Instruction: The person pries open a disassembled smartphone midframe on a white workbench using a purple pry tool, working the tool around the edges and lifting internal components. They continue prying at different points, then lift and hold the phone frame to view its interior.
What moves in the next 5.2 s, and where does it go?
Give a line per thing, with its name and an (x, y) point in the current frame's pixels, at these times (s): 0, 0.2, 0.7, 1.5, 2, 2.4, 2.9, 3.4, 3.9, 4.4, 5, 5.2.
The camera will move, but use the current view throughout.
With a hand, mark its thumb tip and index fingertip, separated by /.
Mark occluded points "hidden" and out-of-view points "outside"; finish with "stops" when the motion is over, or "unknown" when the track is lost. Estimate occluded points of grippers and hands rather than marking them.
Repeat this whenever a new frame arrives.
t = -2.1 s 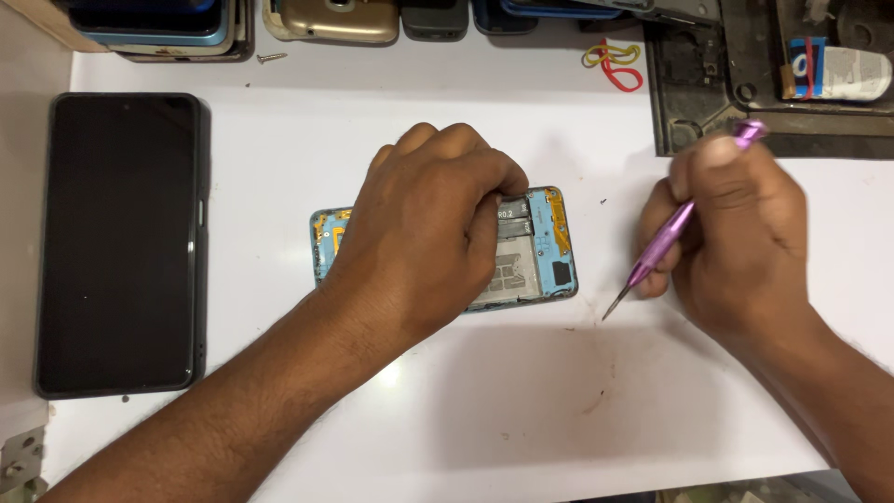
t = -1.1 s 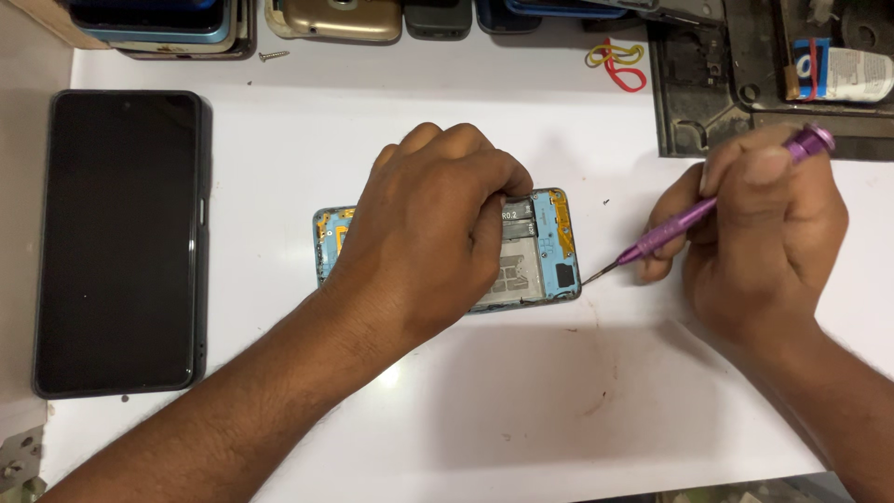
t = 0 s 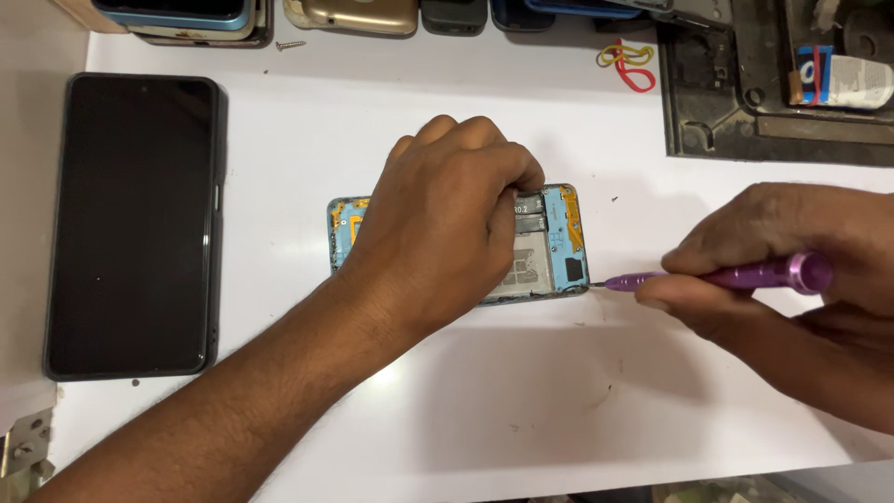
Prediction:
purple precision screwdriver: (705, 279) (706, 267) (719, 247) (727, 253) (725, 254) (727, 257) (722, 254) (725, 260) (723, 249) (722, 270) (725, 265) (722, 272)
right hand: (665, 293)/(685, 280) (662, 280)/(694, 249) (723, 263)/(763, 225) (722, 263)/(736, 228) (717, 292)/(709, 241) (721, 288)/(721, 252) (700, 310)/(700, 230) (709, 302)/(702, 264) (702, 301)/(714, 219) (709, 301)/(690, 278) (719, 302)/(705, 273) (708, 307)/(692, 284)

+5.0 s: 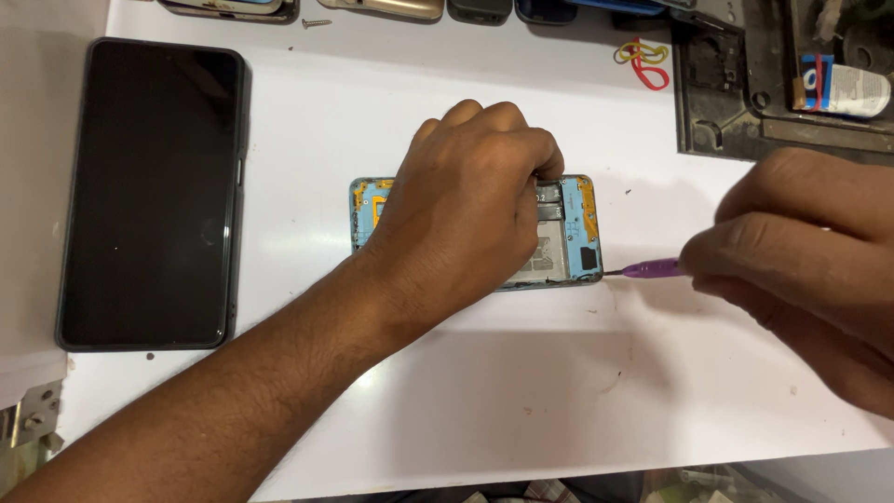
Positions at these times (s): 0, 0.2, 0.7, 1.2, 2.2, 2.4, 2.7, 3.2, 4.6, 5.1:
purple precision screwdriver: (726, 261) (724, 268) (724, 262) (724, 257) (734, 235) (749, 209) (706, 196) (805, 153) (852, 67) (636, 240)
tiny black screw: hidden hidden hidden hidden (603, 275) (628, 276) (679, 256) (679, 256) hidden hidden
left hand: (512, 177)/(541, 188) (512, 177)/(541, 188) (512, 179)/(539, 191) (514, 177)/(544, 188) (512, 179)/(542, 186) (512, 179)/(541, 190) (514, 183)/(540, 192) (532, 203)/(536, 193) (518, 201)/(527, 178) (507, 187)/(537, 137)
right hand: (719, 298)/(707, 269) (709, 301)/(695, 279) (703, 295)/(691, 261) (716, 288)/(719, 252) (725, 264)/(731, 202) (791, 188)/(776, 173) (695, 155)/(673, 164) (736, 151)/(731, 139) (791, 64)/(789, 58) (600, 245)/(580, 216)

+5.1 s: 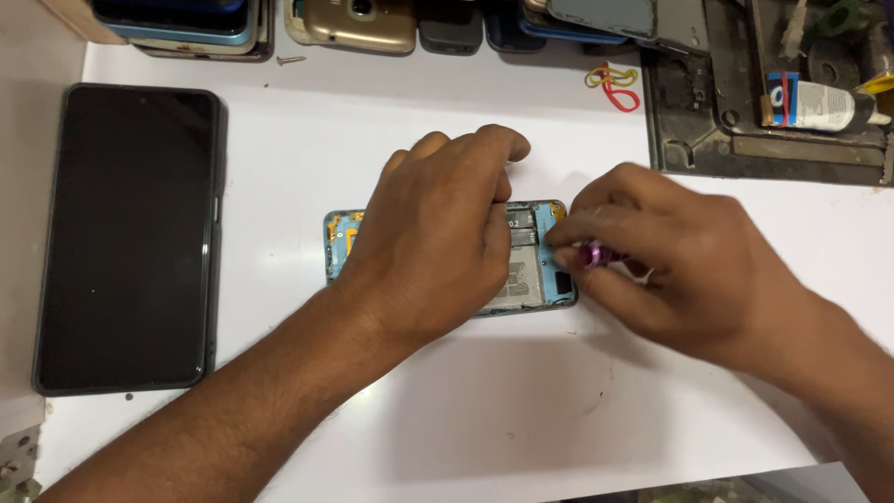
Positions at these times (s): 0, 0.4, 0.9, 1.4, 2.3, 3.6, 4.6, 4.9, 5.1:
purple precision screwdriver: (617, 257) (737, 177) (695, 225) (689, 225) (677, 213) (591, 259) (592, 254) (609, 233) (677, 174)
left hand: (489, 208)/(516, 159) (487, 206)/(525, 160) (487, 207)/(517, 163) (488, 206)/(515, 165) (487, 209)/(515, 164) (487, 203)/(518, 162) (494, 198)/(521, 178) stops
right hand: (583, 262)/(562, 235) (821, 127)/(720, 175) (748, 180)/(676, 211) (734, 181)/(669, 207) (667, 215)/(672, 178) (582, 278)/(584, 247) (575, 282)/(581, 245) (598, 261)/(583, 231) (651, 202)/(647, 193)

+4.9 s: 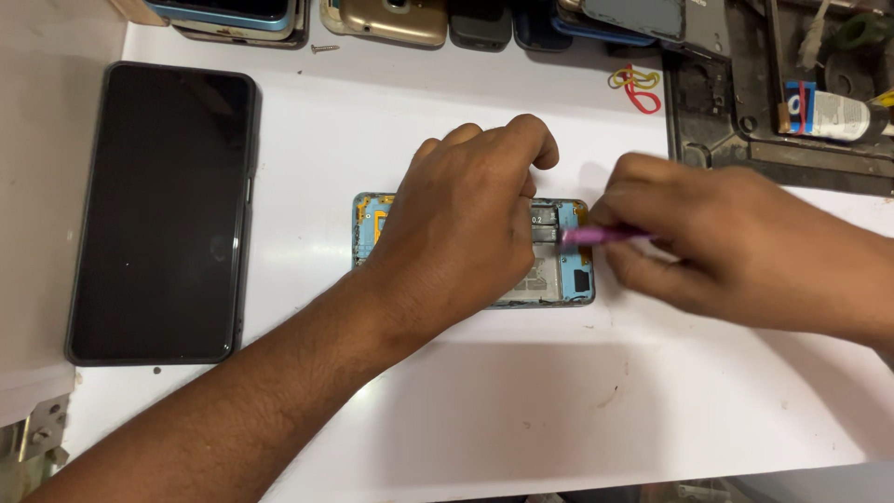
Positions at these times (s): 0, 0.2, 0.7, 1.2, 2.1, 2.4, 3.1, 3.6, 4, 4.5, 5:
purple precision screwdriver: (623, 233) (694, 176) (715, 220) (706, 219) (713, 226) (710, 217) (638, 253) (612, 263) (609, 265) (677, 207) (689, 171)
right hand: (611, 260)/(596, 230) (667, 203)/(663, 194) (694, 226)/(729, 192) (678, 225)/(711, 188) (727, 244)/(726, 229) (717, 229)/(721, 200) (620, 276)/(608, 244) (595, 279)/(596, 244) (601, 277)/(609, 241) (628, 217)/(621, 208) (739, 159)/(696, 148)

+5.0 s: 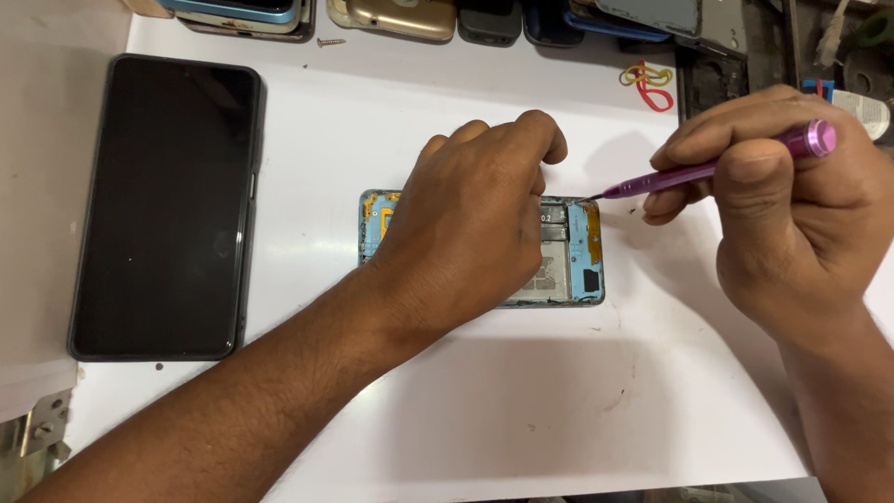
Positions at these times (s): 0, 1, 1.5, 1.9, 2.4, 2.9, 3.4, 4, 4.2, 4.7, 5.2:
purple precision screwdriver: (703, 170) (693, 146) (694, 146) (689, 160) (688, 152) (662, 168) (655, 182) (738, 155) hidden hidden hidden
left hand: (514, 196)/(551, 165) (516, 197)/(550, 168) (523, 194)/(548, 167) (520, 200)/(549, 167) (518, 197)/(547, 164) (516, 207)/(542, 175) (510, 220)/(536, 184) (510, 224)/(535, 187) (513, 218)/(540, 180) (515, 215)/(543, 180) (516, 222)/(537, 174)
right hand: (755, 159)/(710, 147) (690, 136)/(718, 91) (678, 181)/(691, 106) (693, 167)/(691, 158) (699, 170)/(700, 141) (662, 184)/(679, 155) (646, 208)/(661, 150) (701, 165)/(668, 148) (585, 234)/(578, 213) (574, 234)/(575, 213) (570, 233)/(582, 210)

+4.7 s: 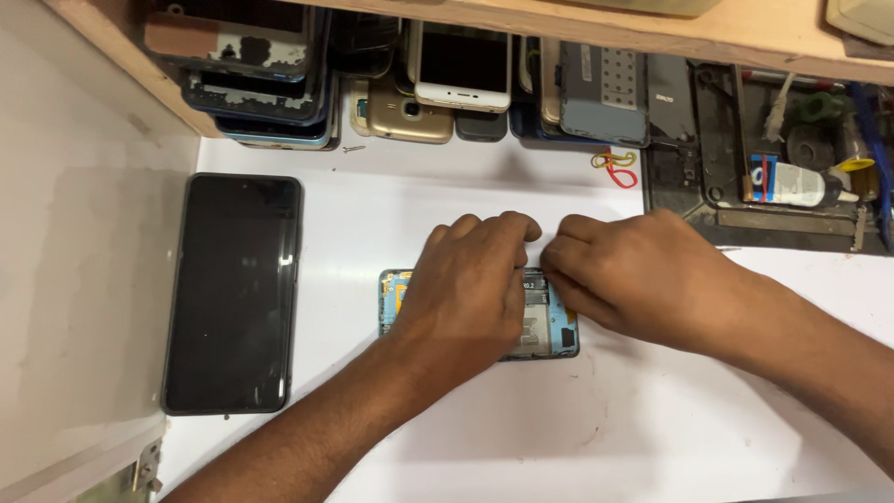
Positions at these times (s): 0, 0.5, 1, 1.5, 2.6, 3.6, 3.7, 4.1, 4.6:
purple precision screwdriver: hidden hidden (749, 179) (777, 167) (687, 298) (631, 293) stops
left hand: (510, 271)/(532, 242) (511, 275)/(527, 235) (512, 273)/(528, 236) (511, 272)/(527, 238) (519, 289)/(538, 256) (518, 287)/(535, 256) (520, 289)/(535, 256) (516, 288)/(546, 270) (517, 314)/(554, 294)
right hand: (561, 285)/(562, 266) (559, 281)/(569, 261) (711, 177)/(719, 173) (742, 171)/(737, 162) (729, 270)/(691, 254) (677, 275)/(640, 272) (659, 285)/(626, 275) (640, 330)/(645, 302) (636, 329)/(642, 298)

